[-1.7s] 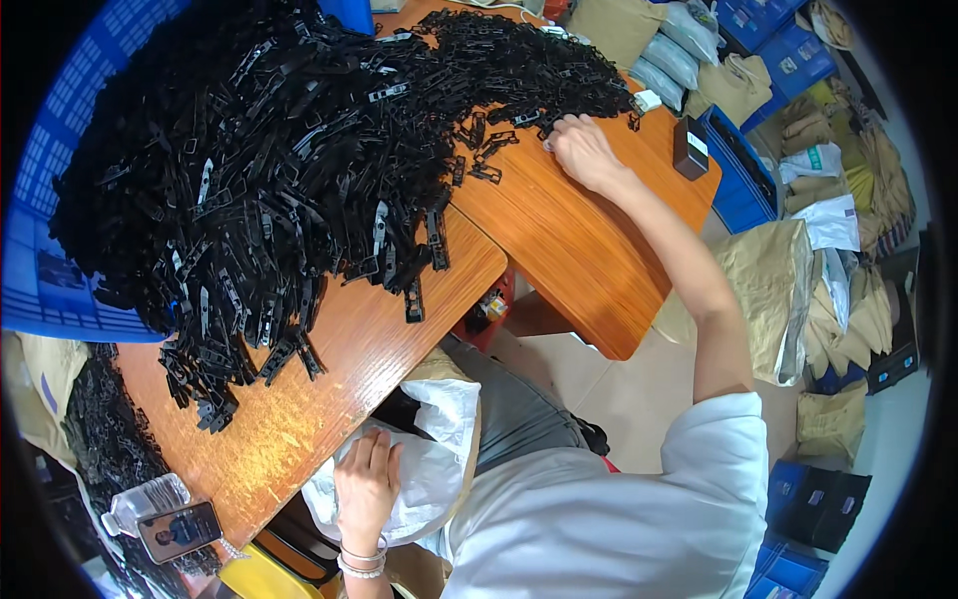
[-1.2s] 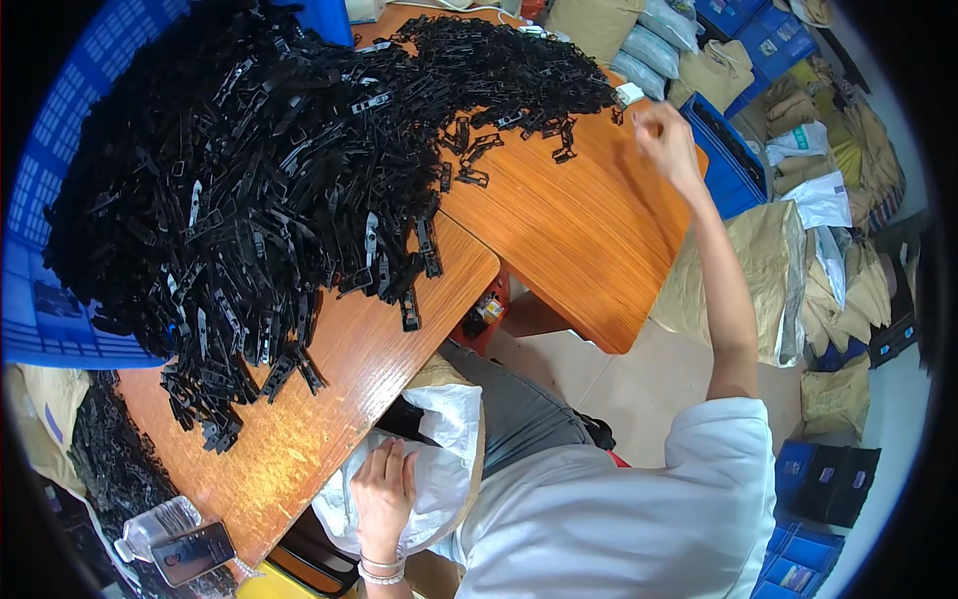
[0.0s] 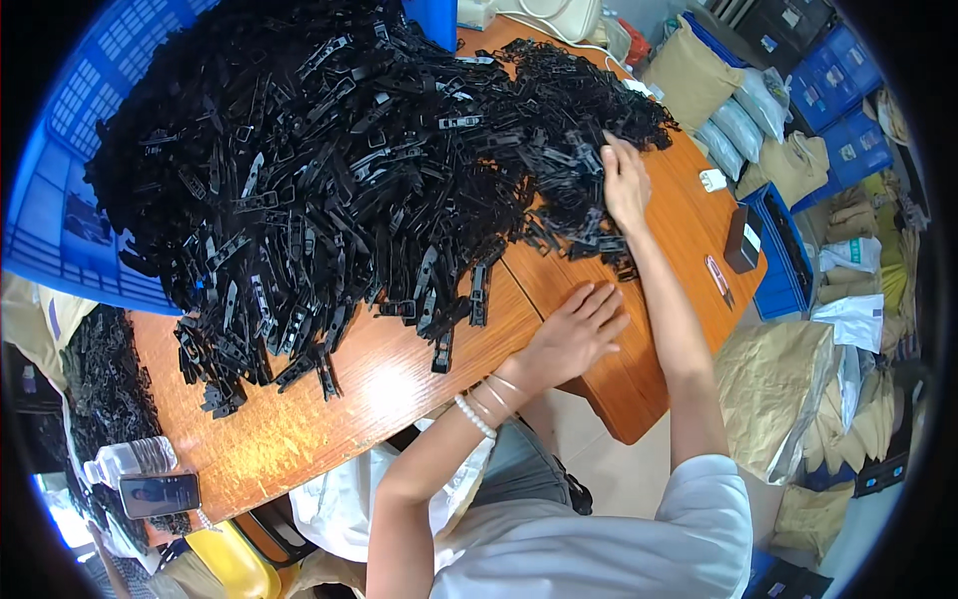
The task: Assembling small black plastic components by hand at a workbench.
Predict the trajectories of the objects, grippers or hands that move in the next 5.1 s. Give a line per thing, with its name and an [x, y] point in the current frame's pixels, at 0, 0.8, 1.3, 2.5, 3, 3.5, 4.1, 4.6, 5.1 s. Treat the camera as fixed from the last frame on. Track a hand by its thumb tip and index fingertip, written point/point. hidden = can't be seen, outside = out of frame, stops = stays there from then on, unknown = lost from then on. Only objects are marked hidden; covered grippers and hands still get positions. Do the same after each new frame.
pile of small black plastic parts: [569, 142] [575, 156] [567, 167] [515, 162] [527, 165] [512, 149] [517, 169] stops
left hand: [613, 348]/[622, 315] [617, 355]/[637, 326] [631, 347]/[633, 317] [541, 313]/[545, 284] [546, 314]/[551, 281] [518, 282]/[519, 245] [533, 376]/[538, 335] [305, 412]/[298, 409] [185, 356]/[177, 340]
right hand: [606, 148]/[605, 133] [682, 106]/[675, 104] [631, 114]/[624, 106] [546, 131]/[550, 126] [593, 165]/[588, 149] [530, 205]/[538, 172] [559, 230]/[571, 193] [434, 415]/[419, 410] [416, 463]/[406, 460]

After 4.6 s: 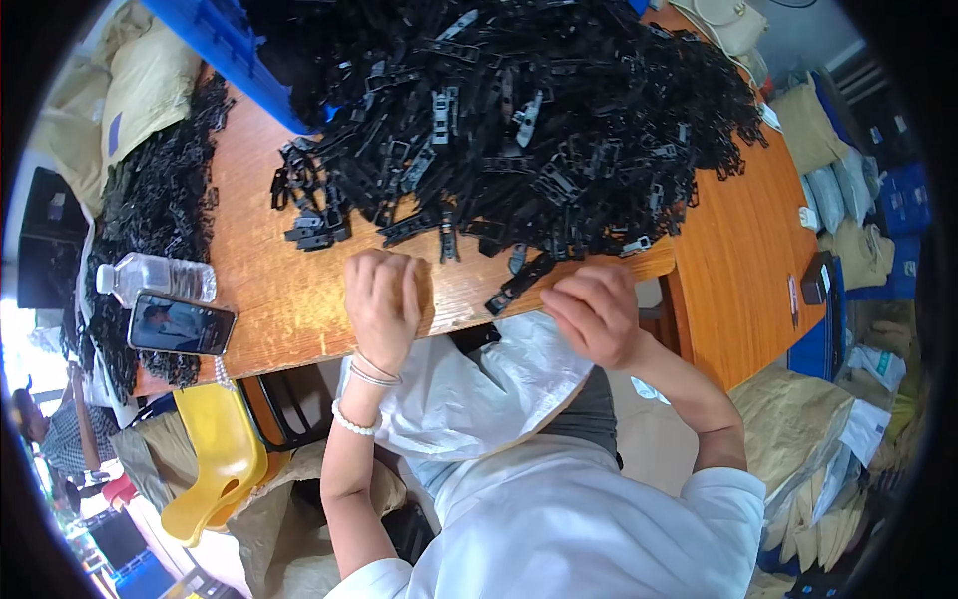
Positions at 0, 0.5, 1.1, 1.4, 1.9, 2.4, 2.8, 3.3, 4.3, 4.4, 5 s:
black plastic buckle frame: hidden hidden hidden [296, 159] [264, 184] [536, 353] [527, 330] [524, 331] [561, 322] [555, 318] [516, 339]
small black plastic insert: hidden hidden hidden hidden hidden [584, 246] [586, 265] [549, 327] hidden hidden hidden
black plastic buckle cover: hidden hidden hidden hidden hidden hidden hidden hidden [541, 265] [540, 264] [481, 343]
left hand: [408, 267]/[406, 259] [268, 184]/[265, 165] [289, 167]/[294, 142] [293, 163]/[292, 150] [284, 191]/[277, 198] [533, 373]/[531, 332] [523, 351]/[522, 313] [523, 349]/[519, 310] [535, 278]/[523, 285] [530, 278]/[519, 283] [481, 352]/[477, 340]
right hand: [555, 305]/[551, 291] [511, 354]/[510, 345] [521, 357]/[518, 350] [526, 361]/[525, 352] [618, 291]/[621, 280] [580, 254]/[588, 246] [608, 276]/[611, 267] [571, 327]/[571, 315] [582, 328]/[578, 325] [574, 326]/[570, 322] [546, 334]/[532, 339]

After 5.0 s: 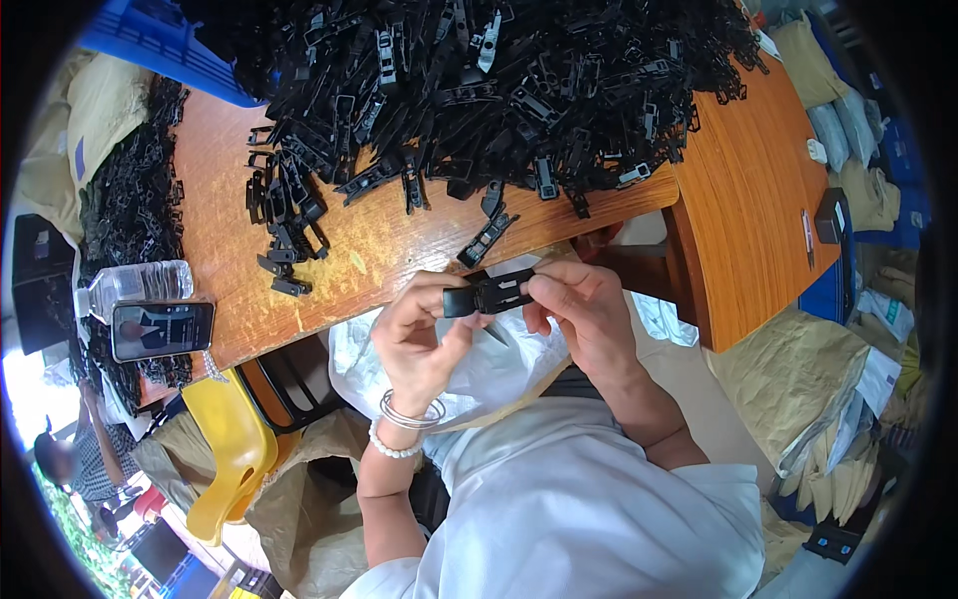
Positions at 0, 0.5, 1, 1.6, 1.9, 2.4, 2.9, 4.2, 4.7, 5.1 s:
black plastic buckle frame: [503, 292] [498, 317] hidden hidden hidden hidden hidden hidden hidden hidden
black plastic buckle cover: [464, 299] [480, 318] [513, 289] [517, 303] [523, 299] [525, 294] [524, 296] [476, 330] stops
long black plastic lever: hidden hidden hidden hidden hidden [274, 108] [342, 226] [449, 300] [472, 301] [475, 321]
left hand: [466, 310]/[459, 297] [507, 326]/[497, 312] [308, 133]/[311, 133] [271, 79]/[269, 87] [273, 97]/[268, 102] [282, 127]/[281, 105] [319, 242]/[326, 209] [436, 294]/[440, 283] [486, 350]/[458, 289] [491, 353]/[473, 307]
right hand: [536, 285]/[522, 290] [515, 336]/[525, 311] [547, 297]/[535, 275] [542, 314]/[537, 291] [546, 311]/[537, 289] [548, 299]/[539, 281] [547, 297]/[535, 277] [499, 328]/[488, 301] [503, 330]/[492, 294] [506, 324]/[485, 293]

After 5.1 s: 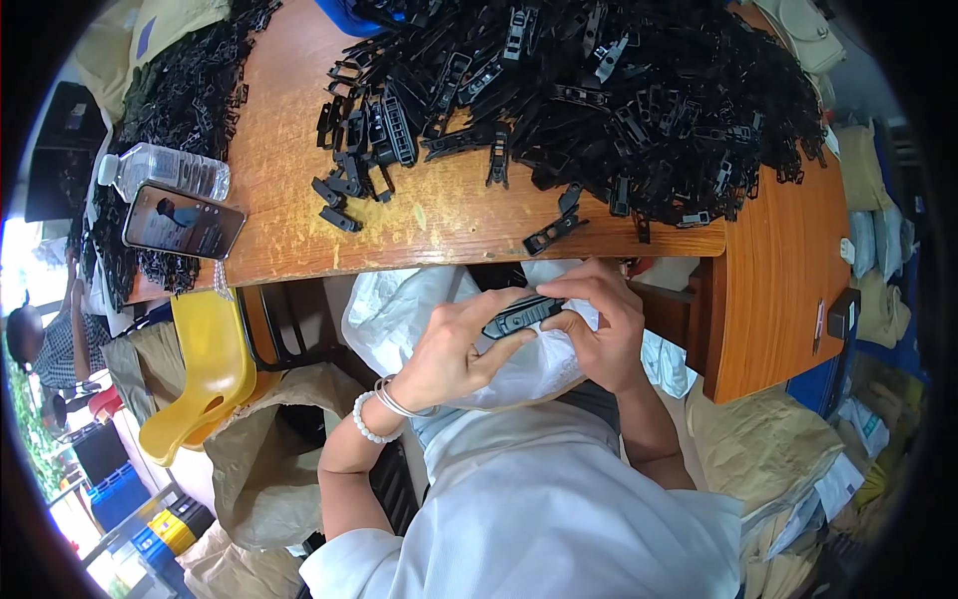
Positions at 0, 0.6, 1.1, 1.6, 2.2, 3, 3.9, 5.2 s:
small black plastic insert: [642, 229] [643, 226] [641, 251] [626, 266] [535, 275] hidden hidden hidden
black plastic buckle frame: hidden hidden [342, 173] [380, 137] [514, 291] [568, 270] [590, 258] [547, 284]
black plastic buckle cover: [554, 234] [554, 234] [554, 234] [554, 234] [554, 234] [567, 248] [581, 252] [540, 288]
long black plastic lever: hidden hidden hidden hidden hidden hidden [507, 166] [537, 253]
left hand: [527, 341]/[524, 291] [521, 297]/[516, 288] [330, 167]/[328, 160] [390, 148]/[377, 168] [499, 281]/[527, 257] [538, 264]/[539, 264] [488, 142]/[482, 146] [541, 296]/[541, 241]
right hand: [548, 317]/[544, 281] [633, 240]/[642, 239] [637, 261]/[644, 252] [639, 267]/[633, 255] [550, 291]/[533, 286] [598, 285]/[596, 270] [600, 277]/[595, 250] [568, 292]/[571, 263]

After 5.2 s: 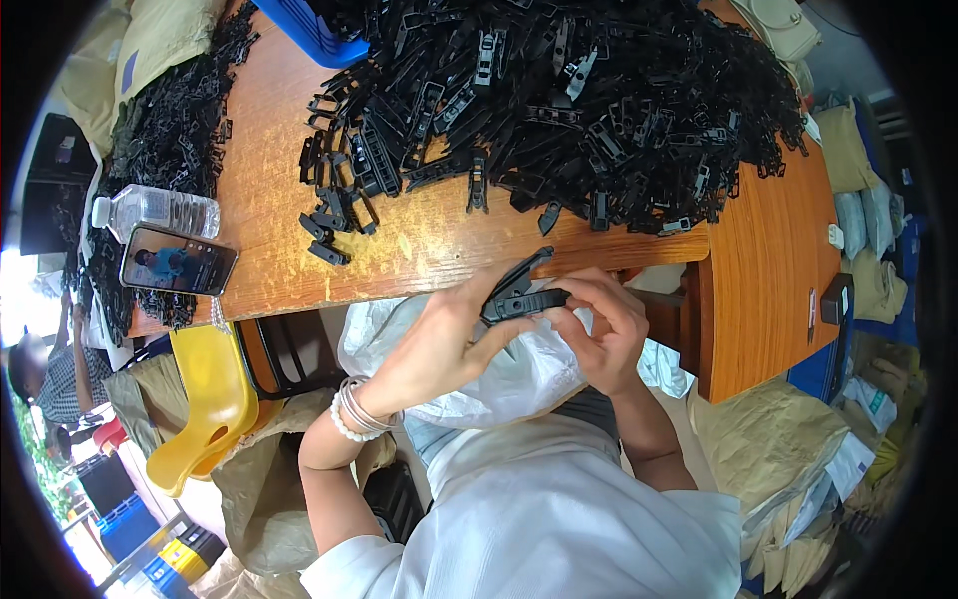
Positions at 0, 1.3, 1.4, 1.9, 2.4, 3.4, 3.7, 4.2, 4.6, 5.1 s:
black plastic buckle frame: [329, 253] [329, 253] [329, 253] [307, 235] [304, 249] stops
black plastic buckle frame: [316, 229] [316, 229] [316, 229] [355, 262] [507, 299] [519, 296] [524, 317] stops
left hand: [525, 316]/[522, 262] [303, 231]/[304, 222] [304, 261]/[306, 242] [356, 266]/[347, 257] [511, 324]/[508, 280] [532, 309]/[531, 272] [534, 339]/[539, 301] stops
right hand: [553, 310]/[554, 281] [541, 327]/[532, 320] [537, 329]/[531, 321] [536, 327]/[527, 321] [523, 309]/[509, 284] [576, 289]/[562, 286] [598, 284]/[591, 276] [623, 230]/[629, 220] [588, 232]/[603, 209] [587, 245]/[600, 231]

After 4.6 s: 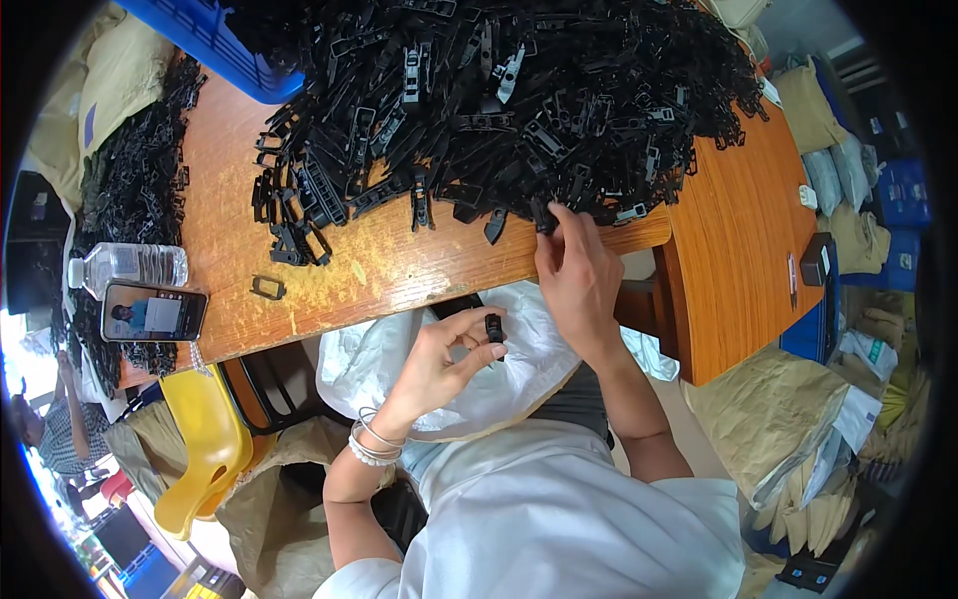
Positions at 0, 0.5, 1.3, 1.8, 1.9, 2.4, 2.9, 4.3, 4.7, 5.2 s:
black plastic buckle frame: [494, 331] [494, 325] [512, 300] [503, 309] [501, 308] [544, 290] [481, 275] [475, 310] hidden hidden
small black plastic insert: [543, 217] [546, 224] [545, 290] [525, 299] [523, 298] hidden hidden hidden hidden hidden
black plastic buckle cover: [421, 204] [421, 204] [421, 204] [421, 204] [421, 204] [413, 195] [426, 268] [458, 312] [483, 325] [478, 338]
left hand: [505, 354]/[502, 314] [503, 348]/[501, 311] [509, 323]/[514, 277] [506, 332]/[507, 284] [504, 331]/[505, 282] [423, 208]/[416, 204] [425, 288]/[424, 275] [482, 323]/[477, 311] [285, 117]/[286, 109] [306, 26]/[295, 26]
right hand: [543, 233]/[555, 207] [543, 247]/[553, 230] [564, 306]/[562, 295] [525, 330]/[525, 310] [522, 331]/[524, 308] [559, 301]/[559, 282] [511, 277]/[498, 278] [490, 320]/[491, 291] [512, 319]/[502, 305] [503, 339]/[497, 321]

